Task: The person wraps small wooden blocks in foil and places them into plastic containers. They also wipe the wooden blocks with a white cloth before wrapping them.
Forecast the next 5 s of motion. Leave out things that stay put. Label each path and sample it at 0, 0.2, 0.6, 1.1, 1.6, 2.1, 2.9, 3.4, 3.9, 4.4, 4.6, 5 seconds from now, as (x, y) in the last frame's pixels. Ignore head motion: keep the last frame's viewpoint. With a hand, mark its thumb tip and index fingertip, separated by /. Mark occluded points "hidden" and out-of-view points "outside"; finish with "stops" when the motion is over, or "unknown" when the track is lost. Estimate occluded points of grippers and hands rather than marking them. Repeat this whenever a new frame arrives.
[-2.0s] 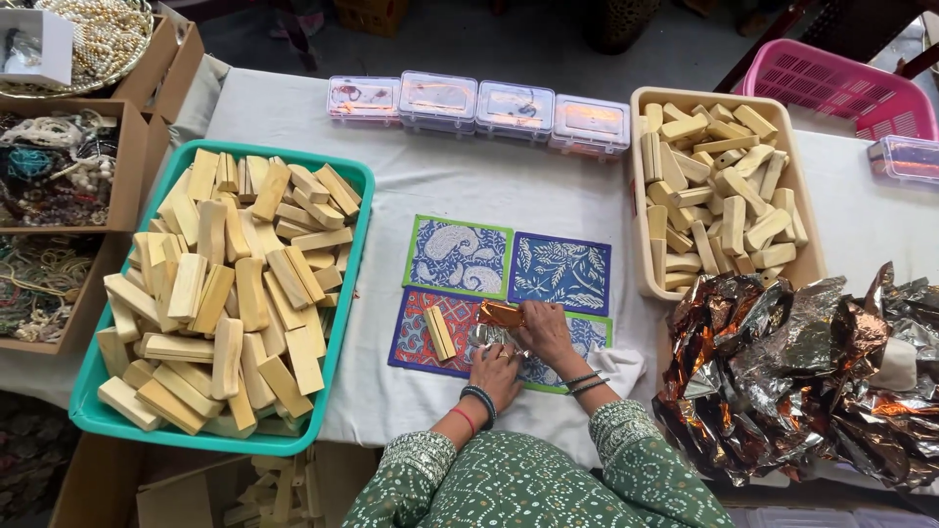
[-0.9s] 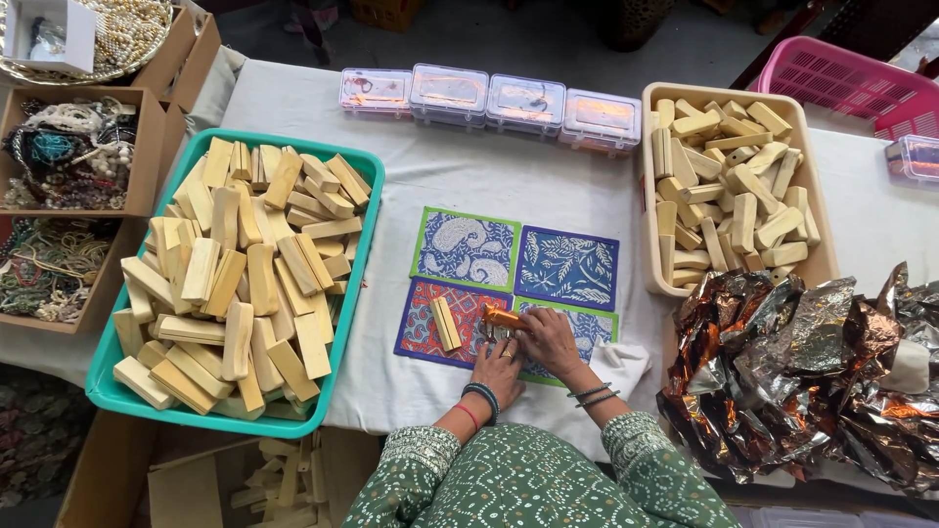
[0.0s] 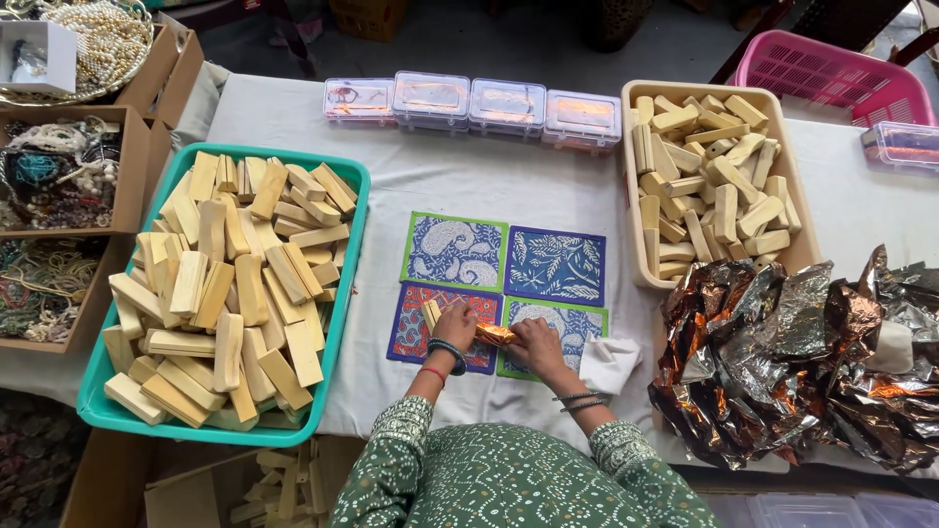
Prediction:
copper foil-wrapped block: (496, 334) (499, 334) (505, 334) (515, 327) (509, 333) (512, 328) (497, 314) (504, 312) (514, 318) (502, 307) (491, 311) (472, 311)
left hand: (475, 314)/(467, 309) (480, 310)/(467, 310) (485, 317)/(476, 320) (484, 307)/(484, 301) (494, 299)/(505, 293) (439, 280)/(461, 280) (491, 289)/(499, 285) (500, 300)/(509, 294) (501, 312)/(507, 321) (505, 310)/(509, 321) (493, 309)/(501, 314) (455, 307)/(468, 303)
right hand: (506, 348)/(511, 330) (512, 349)/(516, 333) (515, 351)/(520, 337) (520, 336)/(516, 340) (511, 334)/(505, 343) (519, 328)/(512, 339) (545, 342)/(548, 336) (504, 335)/(516, 311) (516, 327)/(516, 314) (509, 328)/(514, 302) (502, 336)/(506, 306) (489, 335)/(492, 310)

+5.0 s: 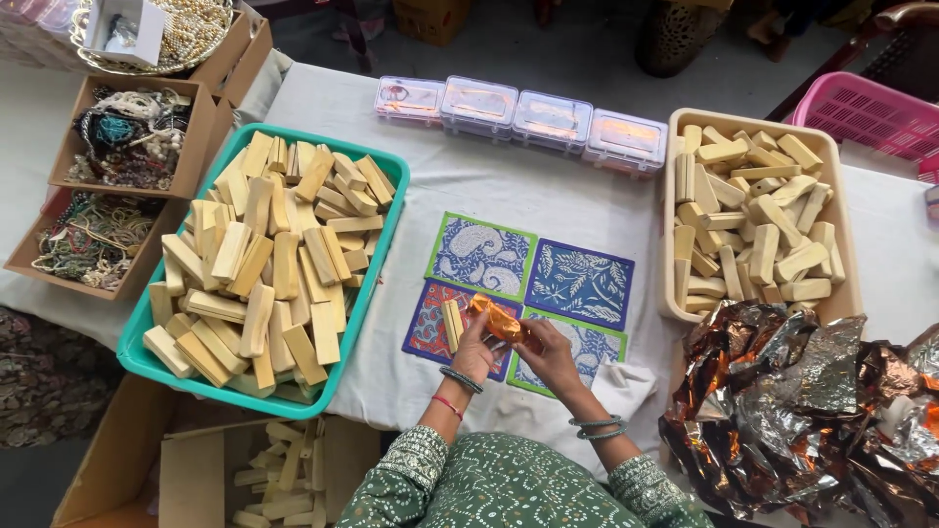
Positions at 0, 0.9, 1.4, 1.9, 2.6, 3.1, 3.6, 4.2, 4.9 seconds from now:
copper foil-wrapped block: (499, 320) (451, 286) (444, 290) (438, 289) (447, 290) (443, 293) (433, 286) stops
small bundle of wooden blocks: (452, 324) (452, 324) (452, 324) (452, 324) (452, 324) (452, 324) (463, 331) (465, 331) (472, 329)
loose silver and copper foil sheet: hidden hidden hidden hidden hidden hidden hidden (794, 348) (815, 373)
left hand: (483, 313)/(496, 312) (415, 286)/(407, 260) (429, 304)/(429, 282) (427, 304)/(426, 279) (448, 310)/(442, 274) (446, 307)/(441, 276) (448, 340)/(448, 329) (479, 347)/(477, 325) (481, 349)/(486, 327)
right hand: (513, 346)/(518, 322) (464, 299)/(469, 283) (455, 297)/(460, 279) (455, 301)/(454, 279) (473, 301)/(470, 287) (481, 304)/(485, 292) (478, 348)/(478, 328) (631, 378)/(633, 370) (734, 412)/(751, 410)

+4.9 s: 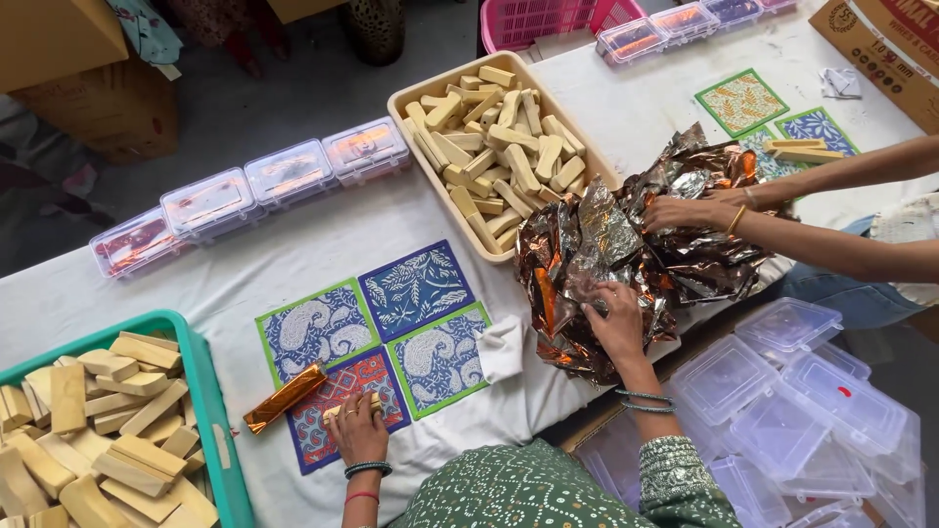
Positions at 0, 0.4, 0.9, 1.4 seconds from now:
loose silver and copper foil sheet: (605, 242) (608, 249) (605, 245) (613, 264)
right hand: (584, 308)/(592, 297) (592, 300)/(602, 294) (591, 297)/(595, 292) (624, 277)/(627, 273)

